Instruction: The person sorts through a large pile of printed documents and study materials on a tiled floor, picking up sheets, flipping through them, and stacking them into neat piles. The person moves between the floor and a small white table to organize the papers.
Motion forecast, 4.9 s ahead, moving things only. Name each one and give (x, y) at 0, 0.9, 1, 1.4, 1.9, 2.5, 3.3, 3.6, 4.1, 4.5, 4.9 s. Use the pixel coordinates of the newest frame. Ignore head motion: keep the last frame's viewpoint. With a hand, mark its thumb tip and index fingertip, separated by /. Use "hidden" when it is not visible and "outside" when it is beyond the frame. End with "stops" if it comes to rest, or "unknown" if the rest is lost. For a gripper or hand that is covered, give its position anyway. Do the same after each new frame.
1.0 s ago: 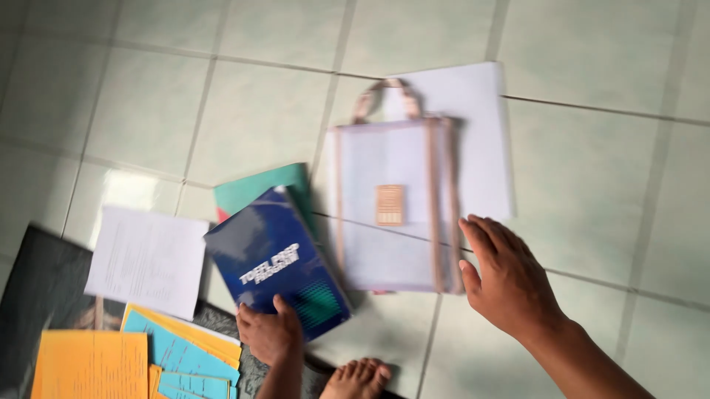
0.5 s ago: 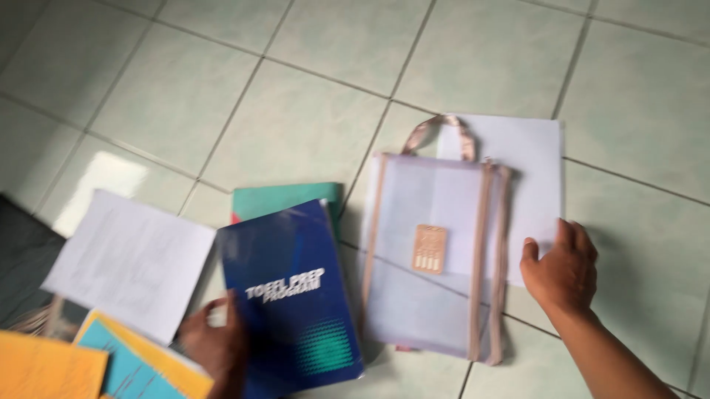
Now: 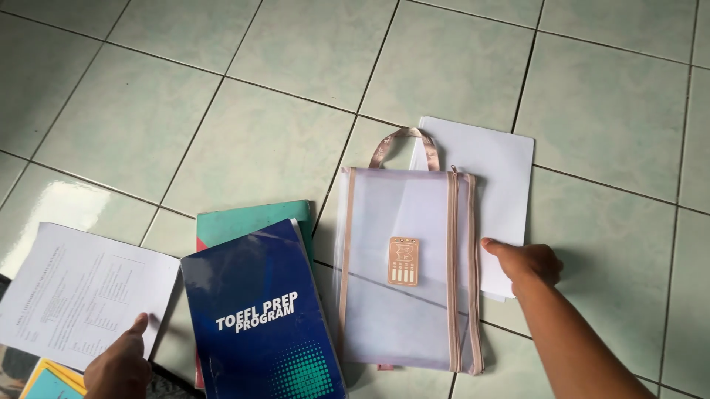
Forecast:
printed worksheets with table: (87, 295) (87, 310) (96, 309) (99, 300) (106, 278) (415, 118) (584, 203) (648, 255) outside outside outside
blank white paper sheets: (483, 194) (488, 168) (438, 231) (517, 176) (527, 191) (523, 184) (633, 206) outside hidden hidden hidden
blank white paper sheets: (418, 157) (418, 157) (418, 157) (418, 157) (418, 157) (534, 101) (597, 114) (684, 132) hidden hidden hidden
left hand: (129, 324)/(117, 337) (117, 313)/(109, 324) (114, 311)/(108, 323) (105, 307)/(102, 319) (110, 269)/(110, 282) (353, 170)/(348, 173) (504, 218)/(483, 207) (553, 245)/(548, 234) (694, 324)/(672, 297) (686, 316)/(650, 302) outside
right hand: (483, 242)/(513, 263) (554, 263)/(549, 241) (496, 299)/(484, 281) (576, 226)/(595, 207) (548, 231)/(586, 242) (539, 224)/(577, 229) (606, 268)/(607, 234) (644, 327)/(641, 289) outside outside outside

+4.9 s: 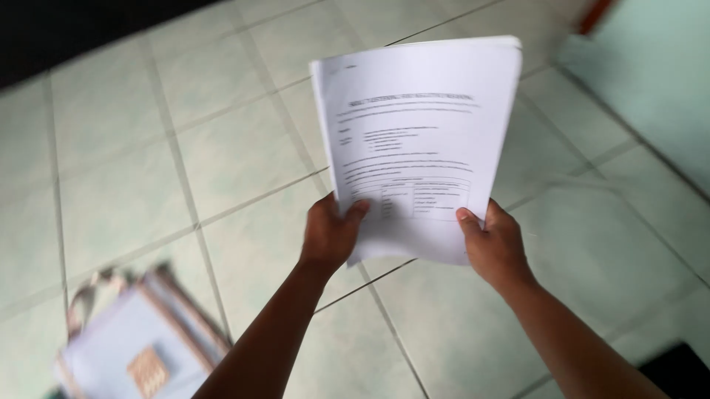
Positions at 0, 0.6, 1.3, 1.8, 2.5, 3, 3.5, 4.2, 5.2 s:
printed worksheets with table: (413, 153) outside outside outside outside outside outside outside outside
left hand: (360, 204)/(359, 202) (616, 156)/(590, 165) outside outside outside outside outside outside outside
right hand: (458, 212)/(459, 197) outside outside outside outside outside outside unknown

